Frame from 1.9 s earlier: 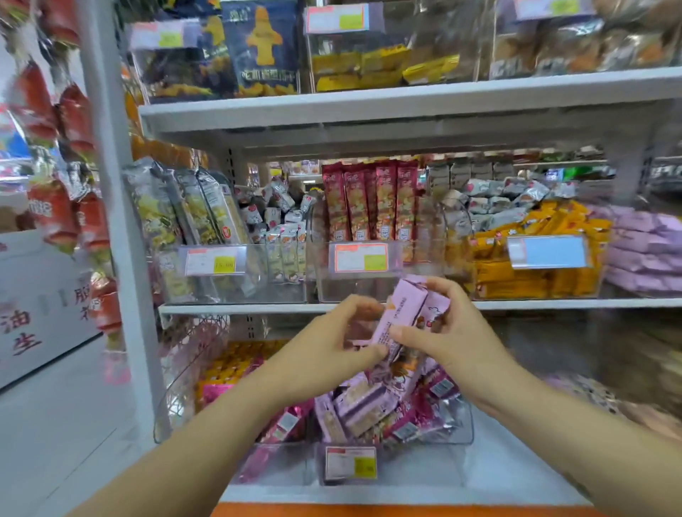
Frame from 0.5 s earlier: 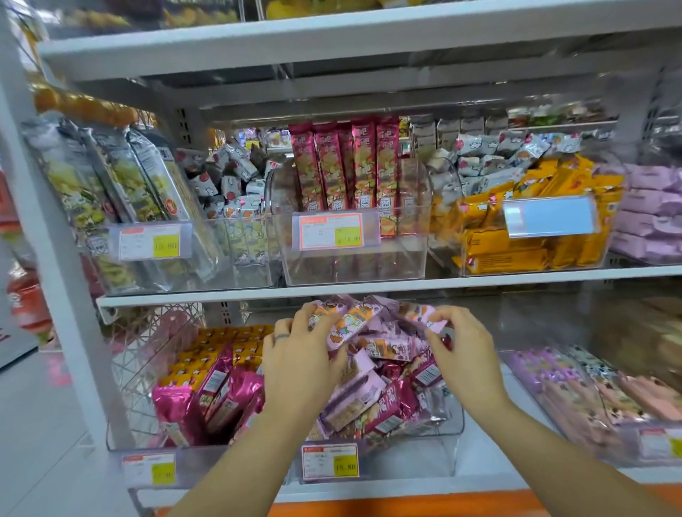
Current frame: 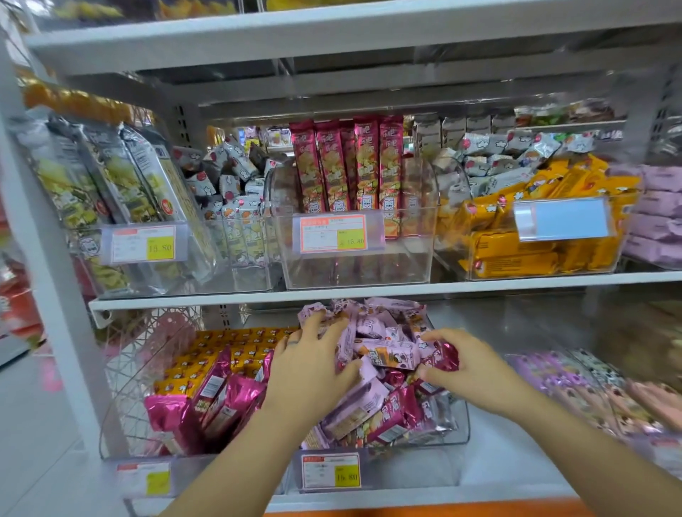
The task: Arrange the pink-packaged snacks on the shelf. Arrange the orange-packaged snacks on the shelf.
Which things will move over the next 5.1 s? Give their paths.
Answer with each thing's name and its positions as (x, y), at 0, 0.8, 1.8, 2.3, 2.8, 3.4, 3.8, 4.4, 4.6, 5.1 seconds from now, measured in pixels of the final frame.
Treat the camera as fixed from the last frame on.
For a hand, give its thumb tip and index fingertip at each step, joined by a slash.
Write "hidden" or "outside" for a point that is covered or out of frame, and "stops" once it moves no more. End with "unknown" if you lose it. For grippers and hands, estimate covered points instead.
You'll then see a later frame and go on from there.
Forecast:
magenta snack packet: (435, 368) (459, 356) (426, 183) (402, 232) stops
magenta snack packet: (388, 421) (388, 421) (388, 421) (388, 421) (388, 421) (384, 414) (385, 414) (417, 378) (435, 370) (458, 335)
left hand: (360, 351)/(345, 308) (359, 371)/(355, 333) (333, 366)/(336, 332) (344, 378)/(355, 356) (367, 388)/(374, 368) (349, 391)/(362, 362) (356, 395)/(362, 340) (360, 412)/(367, 350) (361, 419)/(375, 366) (378, 374)/(389, 322)
right hand: (415, 368)/(415, 334) (464, 338)/(469, 320) (441, 164)/(461, 149) (422, 344)/(417, 338) (396, 422)/(395, 351) (383, 424)/(377, 375) (384, 425)/(383, 386) (420, 355)/(431, 332) (437, 344)/(455, 324) (460, 313)/(484, 280)

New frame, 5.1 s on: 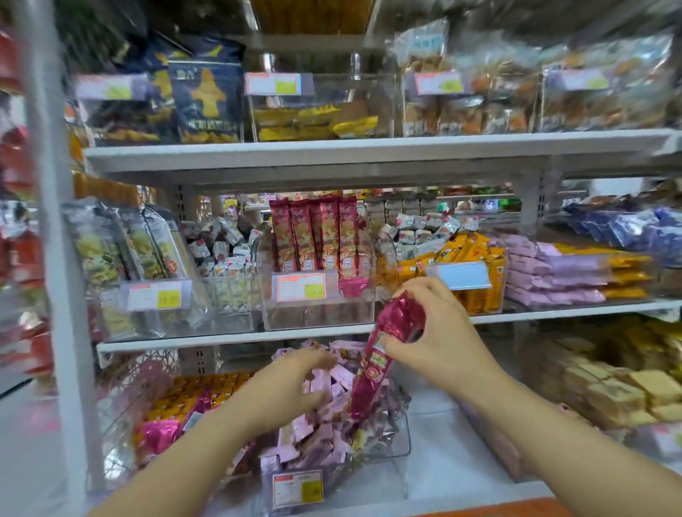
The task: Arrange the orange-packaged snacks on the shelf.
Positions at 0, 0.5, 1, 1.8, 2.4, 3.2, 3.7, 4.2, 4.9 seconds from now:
magenta snack packet: (382, 353) (355, 226) (320, 253) (309, 257) stops
bunch of magenta snack packets: (179, 430) (179, 430) (179, 430) (179, 430) (194, 427) (197, 431) (184, 421) (178, 419) (173, 424)
left hand: (333, 388)/(342, 351) (324, 259)/(338, 226) (278, 299)/(294, 273) (189, 410)/(196, 376) (192, 437)/(186, 377) (182, 453)/(206, 397) (196, 425)/(189, 393) (192, 412)/(198, 395) (177, 440)/(187, 387)
right hand: (378, 335)/(392, 315) (353, 222)/(376, 184) (311, 257)/(329, 225) (227, 429)/(229, 376) (210, 438)/(228, 382) (223, 455)/(206, 395) (191, 427)/(193, 378) (186, 420)/(194, 375) (178, 429)/(188, 392)

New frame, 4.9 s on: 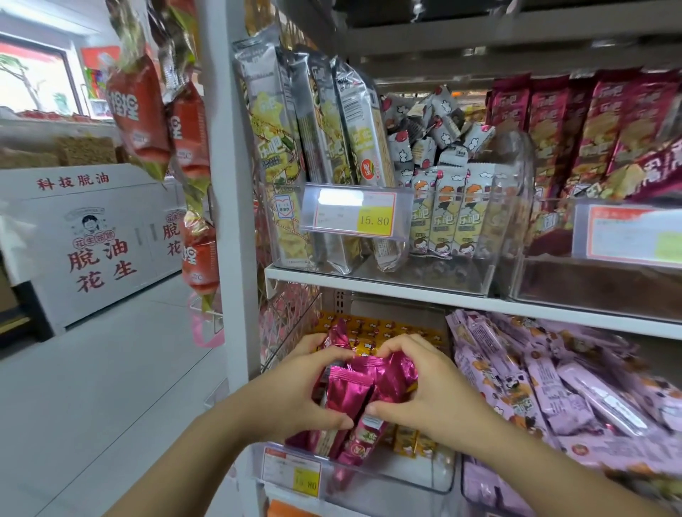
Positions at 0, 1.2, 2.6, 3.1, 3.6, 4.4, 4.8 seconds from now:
bunch of magenta snack packets: (355, 399) (510, 250) (561, 184) (628, 193) (497, 185) stops

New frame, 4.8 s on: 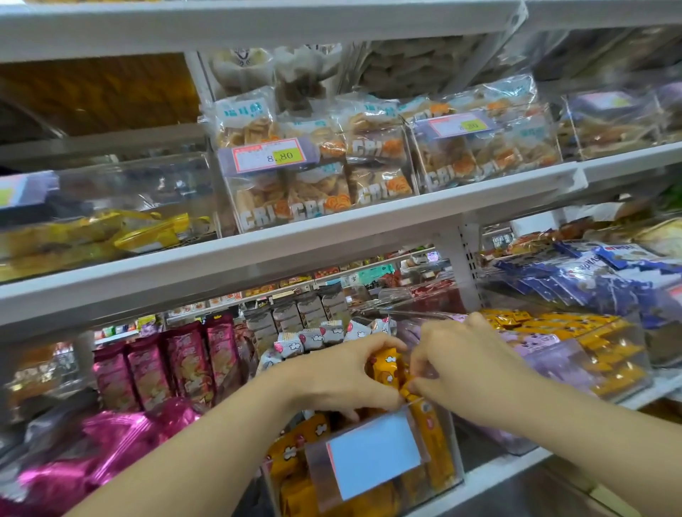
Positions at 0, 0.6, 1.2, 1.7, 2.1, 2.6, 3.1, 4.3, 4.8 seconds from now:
bunch of orange snack packets: (391, 373) (364, 362) (357, 337) (125, 348) hidden hidden outside outside outside
left hand: (408, 398)/(414, 350) (382, 379)/(377, 320) (350, 317)/(345, 296) (6, 366)/outside unknown
right hand: (395, 369)/(408, 376) (366, 370)/(375, 353) (344, 375)/(331, 301) (40, 458)/(29, 299) unknown

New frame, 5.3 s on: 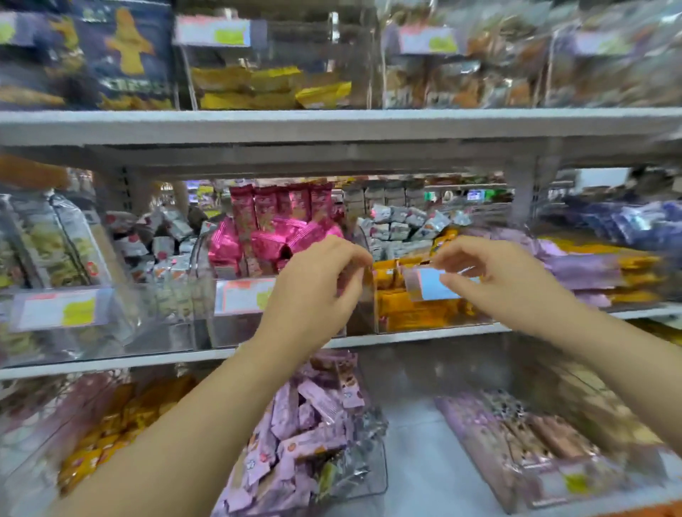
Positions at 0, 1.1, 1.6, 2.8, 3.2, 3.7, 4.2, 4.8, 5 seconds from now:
pair of orange snack packets: (396, 271) (392, 272) (388, 273) (218, 367) (124, 464) (182, 395) hidden hidden hidden
left hand: (357, 269)/(369, 261) (365, 270)/(379, 267) (365, 272)/(378, 274) (174, 383)/(192, 342) (108, 486)/(114, 443) (188, 401)/(166, 386) (192, 399)/(200, 378) (383, 269)/(397, 262) (434, 244)/(443, 241)
right hand: (439, 275)/(428, 264) (374, 271)/(366, 273) (379, 264)/(378, 268) (271, 325)/(263, 339) (191, 420)/(185, 422) (212, 449)/(202, 434) (222, 432)/(211, 420) (437, 282)/(430, 279) (479, 276)/(476, 259)

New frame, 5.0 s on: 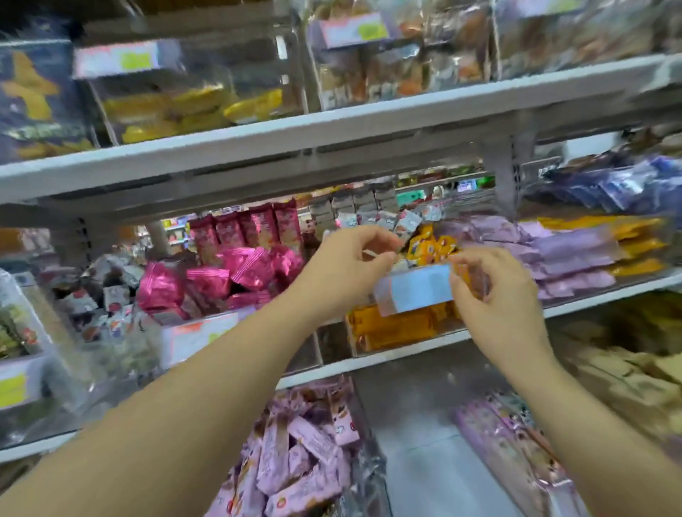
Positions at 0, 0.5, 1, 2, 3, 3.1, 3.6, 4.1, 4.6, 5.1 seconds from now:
bunch of orange snack packets: (429, 247) (446, 257) (448, 253) (337, 233) (58, 515) (76, 491) (129, 467) (137, 463) outside hidden
left hand: (395, 249)/(405, 244) (463, 266)/(448, 227) (461, 266)/(448, 246) (375, 271)/(349, 180) outside/(73, 500) (92, 510)/(96, 473) (134, 505)/(168, 463) outside/(158, 483) (187, 425)/(216, 408) (312, 283)/(331, 271)
right hand: (454, 276)/(448, 257) (463, 268)/(464, 240) (466, 263)/(468, 241) (368, 284)/(364, 229) outside outside outside/(122, 515) (153, 509)/(135, 500) (218, 433)/(203, 421) (385, 280)/(374, 273)

